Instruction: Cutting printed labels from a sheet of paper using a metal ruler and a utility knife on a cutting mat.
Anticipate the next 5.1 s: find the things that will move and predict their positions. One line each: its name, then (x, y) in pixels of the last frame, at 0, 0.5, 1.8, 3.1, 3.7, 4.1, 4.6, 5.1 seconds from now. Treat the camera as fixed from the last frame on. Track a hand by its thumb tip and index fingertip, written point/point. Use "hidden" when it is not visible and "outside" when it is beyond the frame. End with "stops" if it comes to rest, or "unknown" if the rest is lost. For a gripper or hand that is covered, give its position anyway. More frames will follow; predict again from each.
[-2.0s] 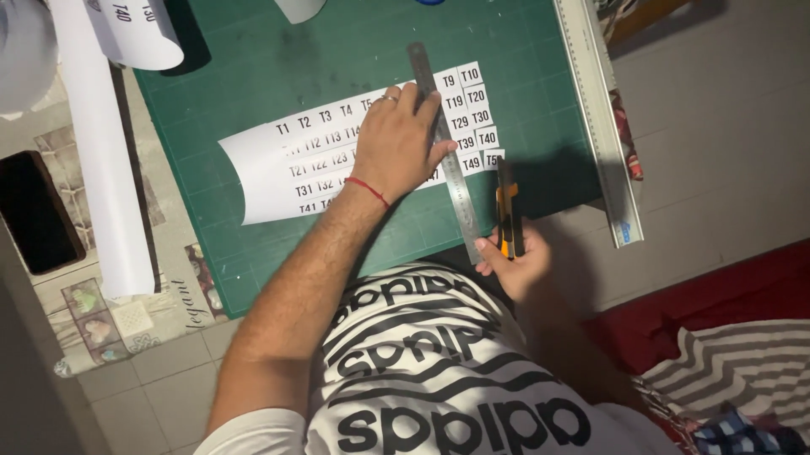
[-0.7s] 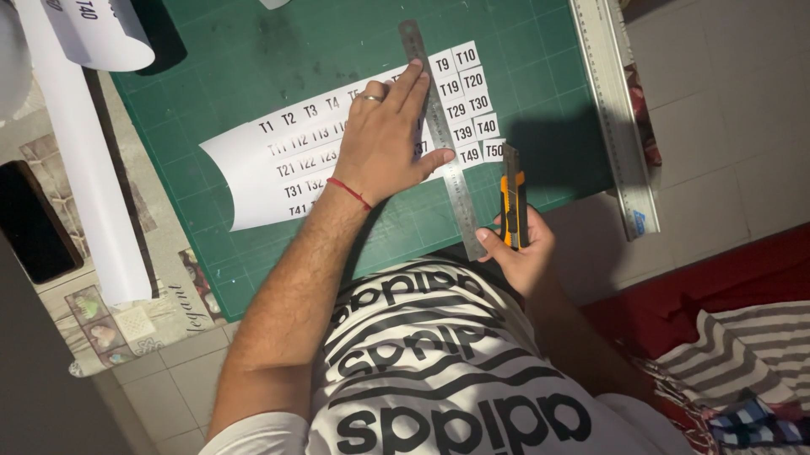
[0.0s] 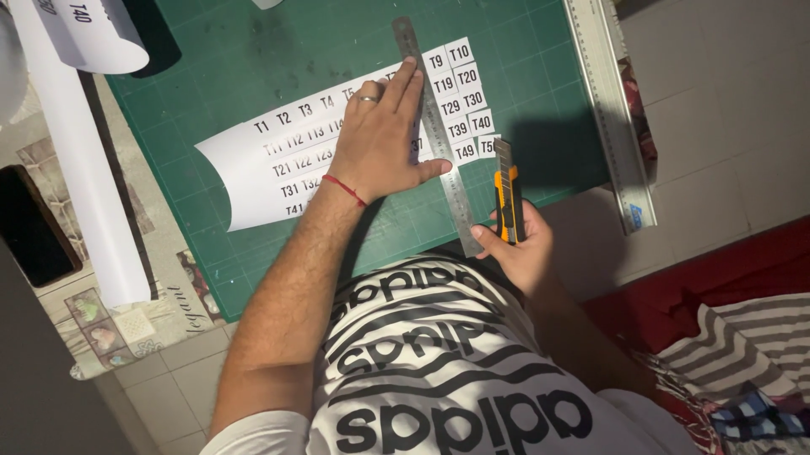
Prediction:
orange and black utility knife: (508, 193) (508, 193) (513, 181) (447, 95) (446, 100) (452, 120) (471, 159) (480, 191)
left hand: (450, 170)/(418, 73) (443, 160)/(417, 72) (448, 159)/(424, 94) (447, 139)/(432, 81) (455, 129)/(435, 84) (466, 149)/(438, 80) (449, 155)/(432, 94) (435, 145)/(426, 88)
right hand: (473, 229)/(491, 221) (475, 229)/(492, 222) (507, 213)/(512, 193) (455, 121)/(454, 72) (452, 128)/(449, 80) (462, 150)/(459, 104) (472, 190)/(472, 140) (482, 220)/(482, 170)

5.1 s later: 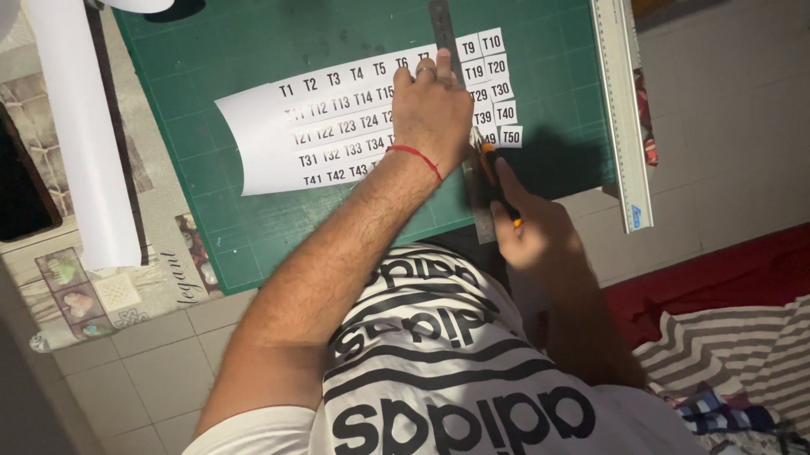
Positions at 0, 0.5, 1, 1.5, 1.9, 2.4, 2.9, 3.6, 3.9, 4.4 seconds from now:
short steel ruler: (463, 120) (465, 117) (467, 121) (465, 124) (446, 127) (440, 129) stops
orange and black utility knife: (499, 181) (508, 200) (528, 199) (519, 197) (501, 199) (493, 198) stops
left hand: (455, 133)/(451, 77) (471, 135)/(455, 100) (482, 153)/(456, 70) (478, 157)/(453, 72) (457, 162)/(438, 68) (448, 166)/(429, 77) (448, 165)/(430, 67) (448, 165)/(427, 73) (448, 164)/(428, 73) (445, 165)/(425, 87)
right hand: (498, 210)/(504, 160) (510, 234)/(509, 192) (523, 224)/(537, 204) (493, 223)/(500, 227) (473, 229)/(487, 218) (464, 228)/(481, 218) stops

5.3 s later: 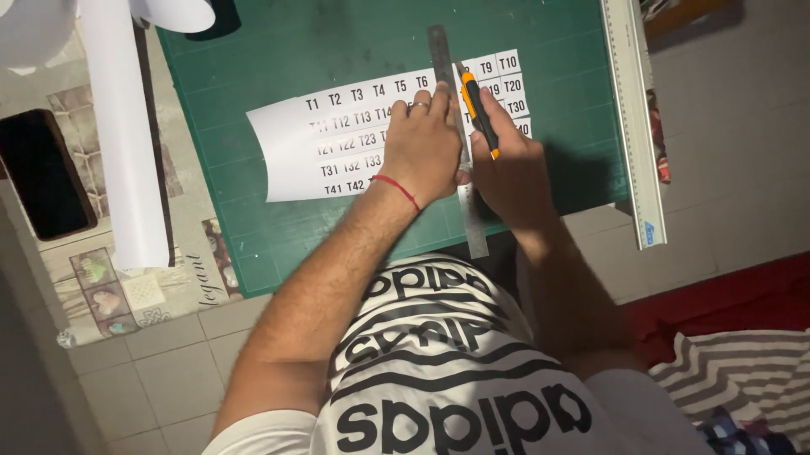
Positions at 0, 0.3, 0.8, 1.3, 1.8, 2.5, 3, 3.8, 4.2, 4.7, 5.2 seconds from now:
short steel ruler: (458, 142) (459, 140) (458, 139) (458, 140) (459, 137) (459, 138) (457, 138) (460, 139) (454, 145) (447, 146) (439, 146)
orange and black utility knife: (477, 110) (475, 108) (475, 105) (474, 109) (478, 135) (488, 180) (493, 207) (512, 232) (509, 216) (502, 214) (498, 211)
left hand: (467, 175)/(453, 98) (464, 152)/(454, 94) (469, 147)/(454, 93) (475, 141)/(454, 95) (476, 175)/(456, 99) (471, 177)/(451, 104) (454, 154)/(451, 108) (473, 180)/(451, 96) (452, 173)/(444, 102) (439, 179)/(438, 102) (440, 176)/(426, 107)
right hand: (482, 136)/(485, 92) (481, 134)/(481, 91) (480, 132)/(482, 87) (477, 136)/(480, 92) (483, 165)/(485, 120) (488, 210)/(494, 161) (495, 241)/(498, 189) (498, 250)/(510, 242) (480, 244)/(492, 234) (469, 246)/(481, 243) (469, 245)/(488, 239)

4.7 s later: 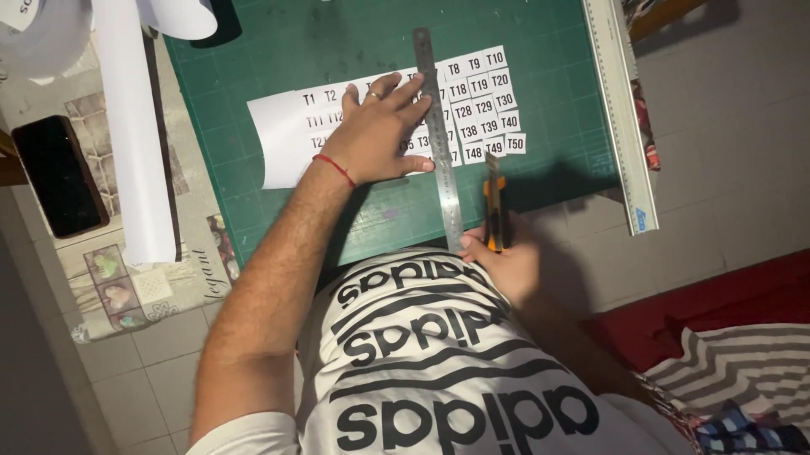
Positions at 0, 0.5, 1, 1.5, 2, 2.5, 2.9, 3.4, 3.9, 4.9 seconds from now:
orange and black utility knife: (495, 205) (491, 202) (488, 201) (487, 201) (490, 202) (493, 201) (492, 201) (492, 200) (492, 197) (439, 102)
left hand: (431, 172)/(428, 99) (433, 169)/(418, 104) (437, 164)/(414, 102) (433, 160)/(414, 100) (433, 162)/(412, 95) (431, 160)/(412, 94) (431, 160)/(412, 94) (432, 160)/(413, 93) (431, 162)/(411, 94) (433, 147)/(424, 95)
right hand: (464, 237)/(476, 234) (464, 236)/(482, 229) (461, 238)/(479, 229) (461, 239)/(478, 227) (462, 238)/(478, 226) (460, 238)/(479, 223) (461, 239)/(479, 224) (459, 239)/(479, 226) (469, 231)/(483, 222) (445, 128)/(447, 87)

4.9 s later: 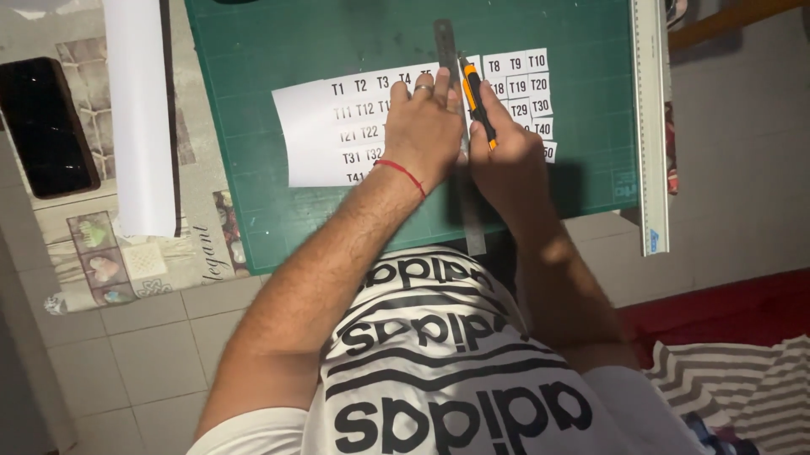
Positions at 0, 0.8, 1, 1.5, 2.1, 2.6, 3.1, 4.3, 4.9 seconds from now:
short steel ruler: (459, 136) (460, 136) (459, 135) (459, 136) (459, 136) (458, 136) (459, 136) (436, 148) (436, 146)
orange and black utility knife: (477, 101) (478, 108) (478, 119) (484, 154) (490, 189) (493, 221) (522, 220) (486, 217) (487, 215)
left hand: (458, 145)/(455, 90) (461, 152)/(454, 91) (462, 156)/(455, 91) (458, 149)/(451, 100) (447, 130)/(451, 124) (447, 135)/(451, 124) (460, 164)/(449, 95) (443, 166)/(429, 87) (445, 166)/(426, 88)
right hand: (481, 130)/(487, 87) (478, 139)/(481, 95) (483, 150)/(481, 106) (487, 186)/(486, 143) (490, 222)/(495, 174) (493, 250)/(498, 207) (503, 247)/(516, 234) (458, 248)/(468, 244) (461, 248)/(474, 238)

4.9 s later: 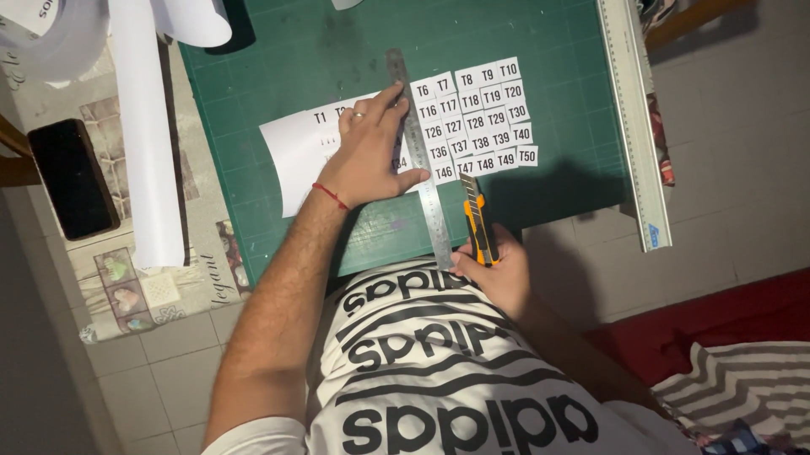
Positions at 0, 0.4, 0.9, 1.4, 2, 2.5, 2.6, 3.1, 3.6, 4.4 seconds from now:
orange and black utility knife: (478, 221) (478, 221) (479, 218) (480, 219) (477, 169) (433, 118) (434, 119) (429, 123) (433, 145) (447, 193)
left hand: (430, 177)/(405, 105) (428, 178)/(405, 104) (431, 176)/(404, 103) (432, 179)/(405, 104) (431, 178)/(407, 128) (433, 190)/(409, 123) stops
right hand: (454, 256)/(468, 245) (453, 255)/(470, 249) (453, 251)/(471, 246) (454, 252)/(470, 247) (476, 204)/(490, 167) (439, 146)/(442, 104) (438, 147)/(439, 104) (435, 154)/(433, 112) (444, 175)/(433, 134) (453, 225)/(451, 180)

